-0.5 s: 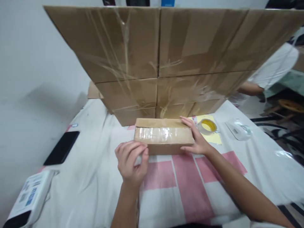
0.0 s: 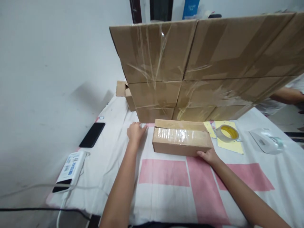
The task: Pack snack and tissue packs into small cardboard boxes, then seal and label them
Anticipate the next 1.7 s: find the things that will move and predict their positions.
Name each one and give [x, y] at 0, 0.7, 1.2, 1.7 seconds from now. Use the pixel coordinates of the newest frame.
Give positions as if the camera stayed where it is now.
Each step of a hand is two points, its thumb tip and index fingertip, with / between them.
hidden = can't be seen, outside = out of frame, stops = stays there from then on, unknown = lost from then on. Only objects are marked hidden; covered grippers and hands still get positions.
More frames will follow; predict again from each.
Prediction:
small taped cardboard box: [181, 138] [180, 137] [196, 134] [174, 136]
small white label sticker: [144, 125] [146, 121] [221, 151] [162, 129]
left hand: [145, 125]/[141, 125] [147, 121]/[143, 124] [206, 150]/[207, 150] [160, 130]/[156, 125]
right hand: [196, 150]/[199, 129] [202, 153]/[203, 126] [220, 158]/[221, 150] [205, 139]/[202, 142]

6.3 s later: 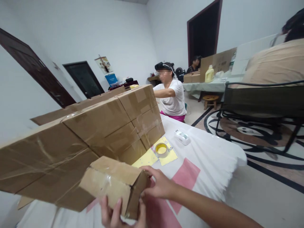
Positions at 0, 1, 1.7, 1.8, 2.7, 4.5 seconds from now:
small taped cardboard box: [114, 185] [158, 176] [190, 129] [186, 128] [169, 118] hidden
right hand: [141, 201]/[138, 172] [171, 213]/[170, 168] [209, 134]/[204, 126] unknown

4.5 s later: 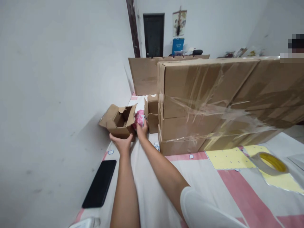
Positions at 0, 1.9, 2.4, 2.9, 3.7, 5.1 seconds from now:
small cardboard box with taped flap: [119, 120] [228, 178] [230, 178] [233, 180] [235, 182] [243, 187]
pink and white tissue pack: [140, 116] outside outside hidden [222, 184] hidden
left hand: [131, 133]/[110, 132] [221, 220]/[190, 165] [222, 219]/[189, 164] [221, 219]/[190, 165] [222, 218]/[192, 165] [245, 202]/[242, 192]
right hand: [136, 122]/[143, 116] outside outside unknown

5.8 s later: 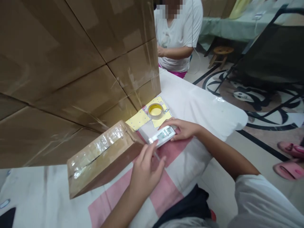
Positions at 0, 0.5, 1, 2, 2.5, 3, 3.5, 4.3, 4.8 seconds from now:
white tape dispenser: [162, 136] [163, 140] [163, 140] [162, 140] [162, 141] [163, 140] [181, 90] [177, 93] [177, 93]
left hand: [162, 156]/[159, 141] [156, 144]/[156, 146] [155, 144]/[154, 150] [152, 149]/[150, 155] [153, 149]/[152, 156] [150, 154]/[148, 160] [148, 155]/[148, 160] [137, 168]/[141, 168] [103, 178]/[85, 171]
right hand: [171, 142]/[160, 130] [172, 142]/[159, 136] [168, 145]/[159, 137] [168, 144]/[159, 137] [168, 144]/[159, 137] [169, 145]/[159, 137] [180, 94]/[183, 89] [139, 173]/[138, 169] [125, 173]/[126, 176]

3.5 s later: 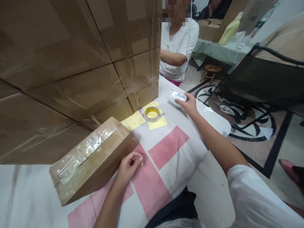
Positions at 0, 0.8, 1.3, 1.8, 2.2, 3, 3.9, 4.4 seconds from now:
small cardboard box with taped flap: [93, 160] [93, 160] [98, 153] [101, 157] [102, 156] [100, 154] [106, 157] [207, 84]
left hand: [143, 157]/[141, 162] [132, 169]/[135, 169] [95, 178]/[77, 169] [87, 182]/[87, 168] [86, 183]/[86, 170] [86, 182]/[85, 172] [84, 185]/[43, 178] [107, 164]/[104, 151]
right hand: [176, 100]/[179, 96] [134, 173]/[134, 169] [124, 170]/[124, 174] [89, 151]/[95, 150] [89, 156]/[96, 153] [95, 152]/[101, 134] [128, 171]/[123, 137] [212, 91]/[238, 76]

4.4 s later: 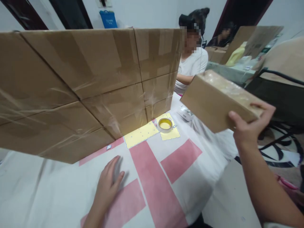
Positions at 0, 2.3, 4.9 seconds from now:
small cardboard box with taped flap: [219, 101] hidden [174, 96]
white and brown snack pack: hidden [60, 122] outside
left hand: [122, 170]/[120, 156] [15, 138]/[21, 132] unknown
right hand: [226, 108]/[250, 96] [55, 136]/[58, 120] [124, 227]/outside

